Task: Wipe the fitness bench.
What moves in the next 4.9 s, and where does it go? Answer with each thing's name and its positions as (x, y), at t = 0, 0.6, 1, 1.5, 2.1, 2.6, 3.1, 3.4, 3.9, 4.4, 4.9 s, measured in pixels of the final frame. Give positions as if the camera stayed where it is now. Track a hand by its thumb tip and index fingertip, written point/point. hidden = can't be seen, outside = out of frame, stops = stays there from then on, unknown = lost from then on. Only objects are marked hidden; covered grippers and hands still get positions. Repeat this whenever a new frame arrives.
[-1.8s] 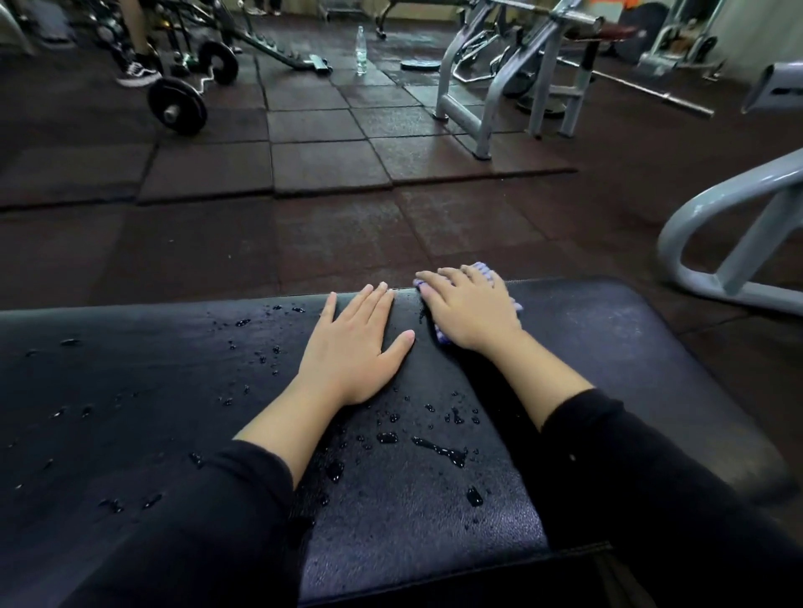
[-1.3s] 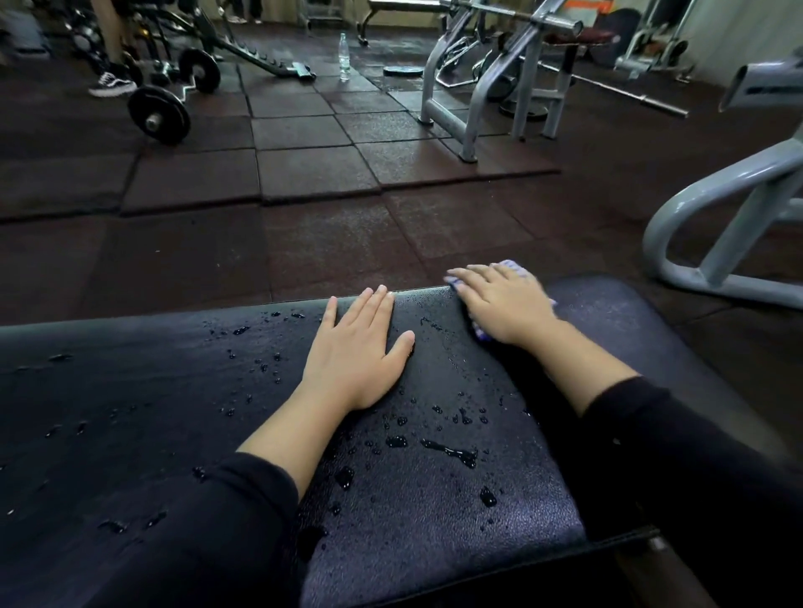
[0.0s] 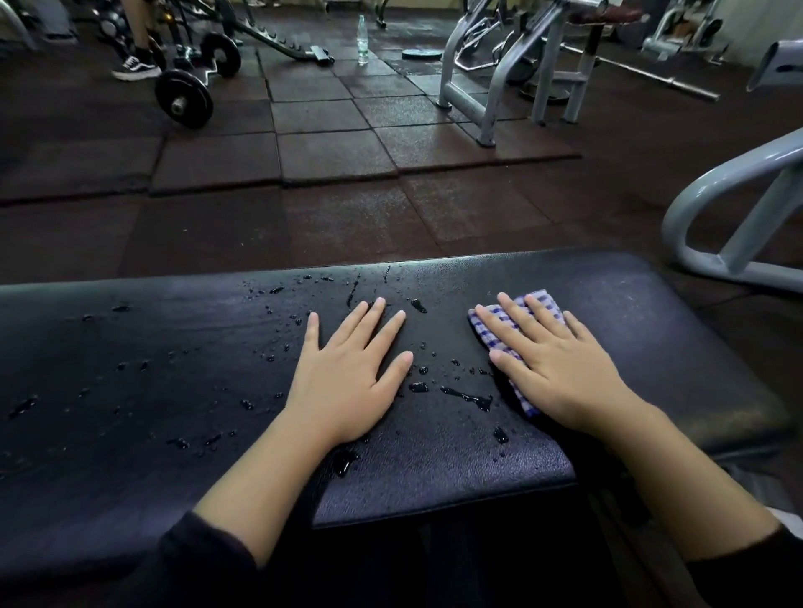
purple and white checkered cloth: (523, 342) (473, 406) (450, 373) (445, 371) (427, 366) (353, 340) (394, 304) (312, 287) (308, 309) (366, 341) (340, 379)
left hand: (410, 348)/(401, 300) (385, 336)/(387, 297) (380, 336)/(387, 299) (385, 340)/(389, 300) (285, 358)/(277, 317) (269, 360)/(265, 314) (265, 362)/(264, 316) (263, 365)/(253, 315) (264, 367)/(251, 317) (263, 361)/(251, 317) (254, 363)/(251, 324)
right hand: (503, 349)/(480, 303) (459, 430)/(425, 389) (415, 392)/(393, 344) (409, 395)/(387, 355) (411, 380)/(377, 361) (336, 358)/(301, 330) (372, 319)/(348, 286) (288, 292)/(265, 267) (277, 319)/(251, 288) (335, 358)/(313, 308) (302, 403)/(285, 342)

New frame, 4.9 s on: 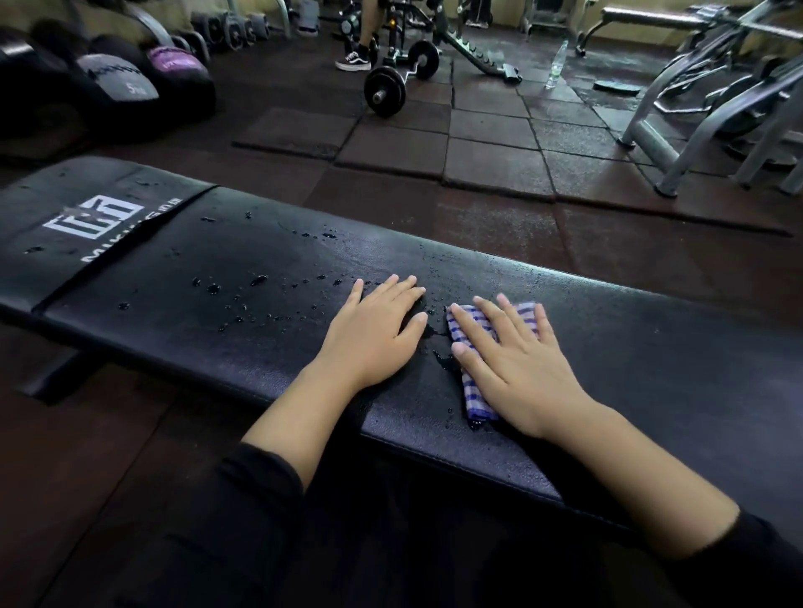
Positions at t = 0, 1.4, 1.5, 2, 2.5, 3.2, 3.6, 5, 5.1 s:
purple and white checkered cloth: (494, 349) (384, 344) (366, 379) (347, 351) (358, 326) (360, 304) (346, 297) (359, 238) (321, 254)
left hand: (422, 309)/(424, 278) (320, 299)/(341, 287) (314, 297)/(339, 288) (276, 306)/(294, 281) (271, 310)/(293, 281) (269, 306)/(288, 277) (242, 264)/(252, 240) (227, 256)/(236, 226) (228, 256)/(235, 226)
right hand: (462, 352)/(451, 301) (358, 366)/(335, 314) (345, 409)/(316, 358) (322, 378)/(299, 332) (338, 350)/(313, 317) (346, 321)/(314, 291) (328, 306)/(310, 267) (335, 241)/(329, 215) (297, 264)/(289, 232)

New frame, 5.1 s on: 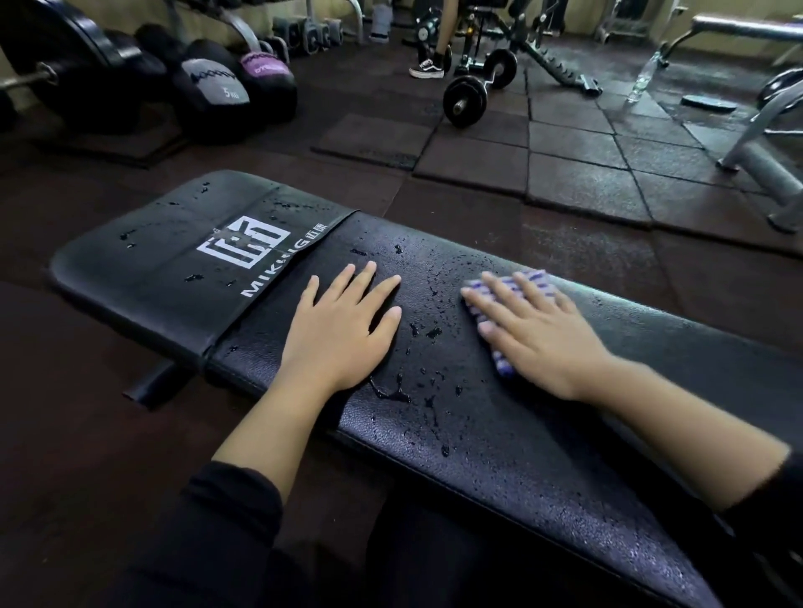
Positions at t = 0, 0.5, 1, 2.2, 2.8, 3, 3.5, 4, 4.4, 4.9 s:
purple and white checkered cloth: (512, 313) (511, 286) (466, 258) (465, 308) (349, 378) (393, 426) (377, 440) (350, 422) (356, 357) (383, 354)
left hand: (396, 303)/(396, 266) (389, 303)/(388, 265) (386, 302)/(381, 265) (360, 301)/(367, 281) (287, 316)/(309, 288) (291, 320)/(309, 289) (289, 320)/(308, 289) (289, 320)/(310, 290) (288, 316)/(310, 288) (281, 318)/(311, 290)
right hand: (488, 325)/(466, 281) (486, 289)/(473, 254) (452, 248)/(442, 229) (440, 323)/(426, 275) (332, 404)/(299, 358) (398, 462)/(347, 437) (380, 491)/(339, 471) (354, 466)/(310, 449) (348, 386)/(306, 360) (379, 377)/(334, 354)

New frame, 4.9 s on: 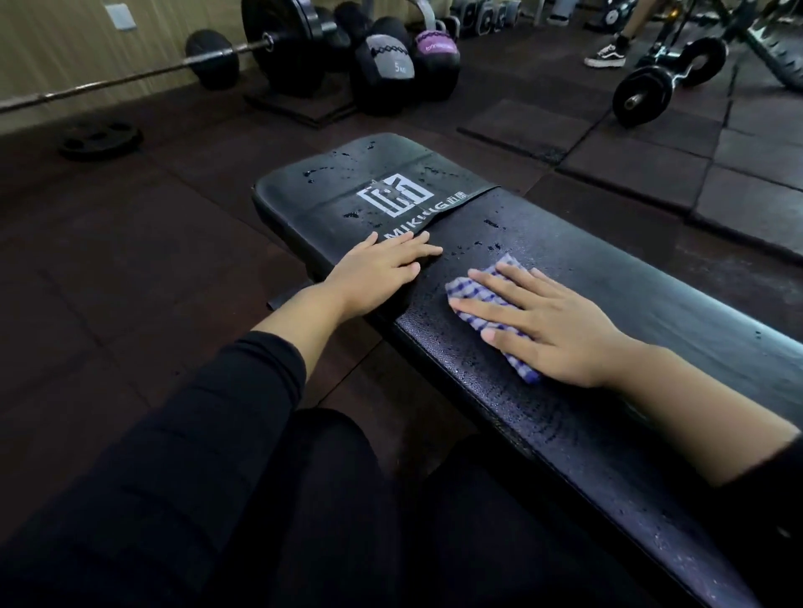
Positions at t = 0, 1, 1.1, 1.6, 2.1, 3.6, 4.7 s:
purple and white checkered cloth: (499, 311) (397, 261) (392, 264) (409, 269) (470, 244) (520, 209) (444, 170)
left hand: (412, 263)/(442, 246) (390, 218)/(411, 200) (390, 217)/(411, 199) (390, 212)/(411, 194) (391, 211)/(411, 192) (401, 197)/(416, 176) (400, 196)/(414, 176)
right hand: (491, 328)/(454, 300) (376, 261)/(387, 243) (367, 268)/(381, 245) (380, 261)/(412, 247) (447, 234)/(475, 213) (506, 203)/(524, 185) (440, 160)/(442, 139)

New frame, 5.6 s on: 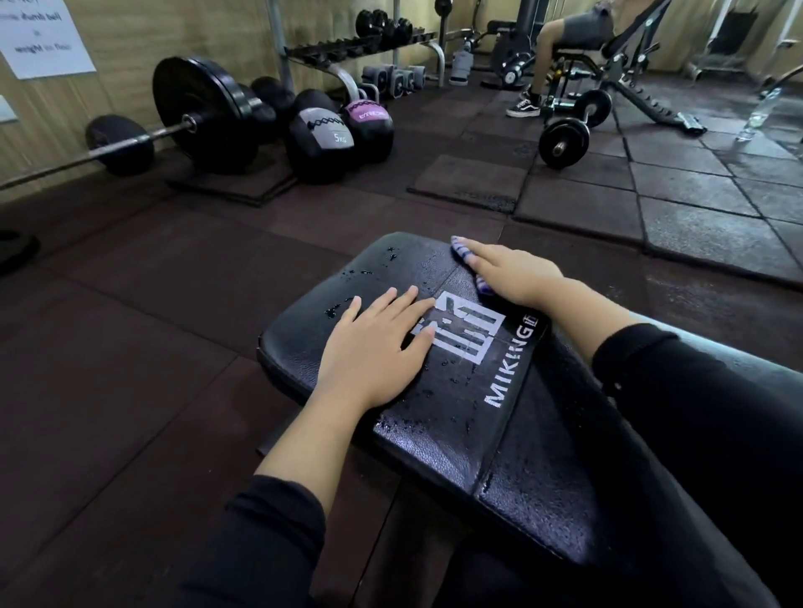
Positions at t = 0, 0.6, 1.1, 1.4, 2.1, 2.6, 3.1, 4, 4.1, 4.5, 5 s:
purple and white checkered cloth: (479, 265) (483, 267) (461, 265) (485, 321) (456, 339) (432, 396) (453, 422) (397, 310) (388, 297) (408, 251) (398, 246)
left hand: (429, 320)/(433, 289) (425, 320)/(428, 290) (416, 317)/(424, 290) (412, 316)/(423, 293) (332, 327)/(344, 300) (323, 327)/(341, 300) (322, 325)/(342, 301) (323, 322)/(315, 285) stops
right hand: (465, 262)/(451, 241) (476, 269)/(466, 240) (455, 282)/(446, 249) (466, 327)/(458, 286) (429, 346)/(415, 304) (421, 404)/(384, 362) (448, 436)/(402, 399) (385, 317)/(366, 280) (374, 301)/(358, 270) (407, 250)/(393, 229) (388, 255)/(374, 234)

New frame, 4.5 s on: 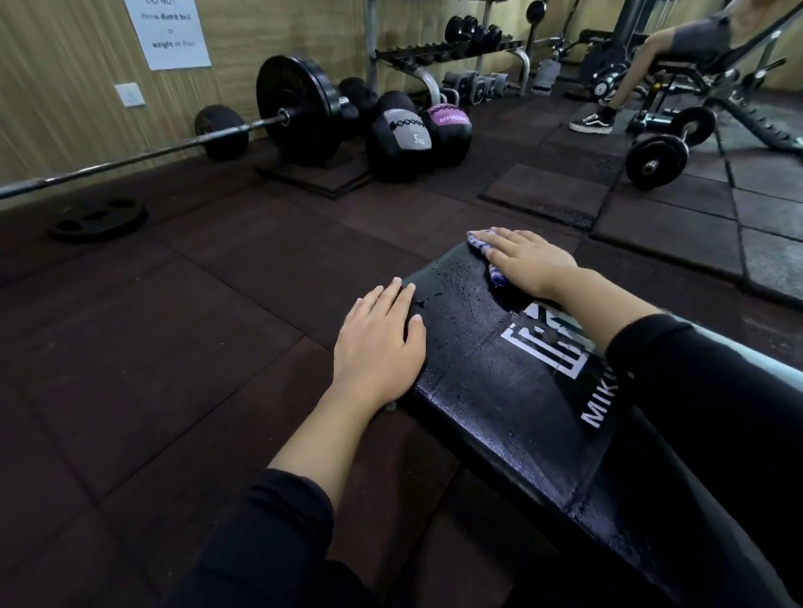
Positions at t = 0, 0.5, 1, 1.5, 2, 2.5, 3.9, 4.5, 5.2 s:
purple and white checkered cloth: (497, 255) (486, 249) (463, 256) (429, 311) (441, 323) (401, 324) (403, 332) (502, 327) (489, 339)
left hand: (413, 309)/(407, 275) (416, 313)/(410, 277) (412, 313)/(408, 277) (401, 297)/(388, 261) (474, 322)/(469, 287) (407, 318)/(393, 285) (429, 329)/(415, 289) (424, 318)/(421, 286) (428, 329)/(415, 301)
right hand: (497, 253)/(483, 231) (475, 256)/(462, 234) (441, 256)/(436, 242) (401, 296)/(388, 275) (493, 297)/(489, 273) (497, 299)/(489, 275) (461, 314)/(460, 287) (488, 320)/(496, 284) (503, 358)/(482, 293)

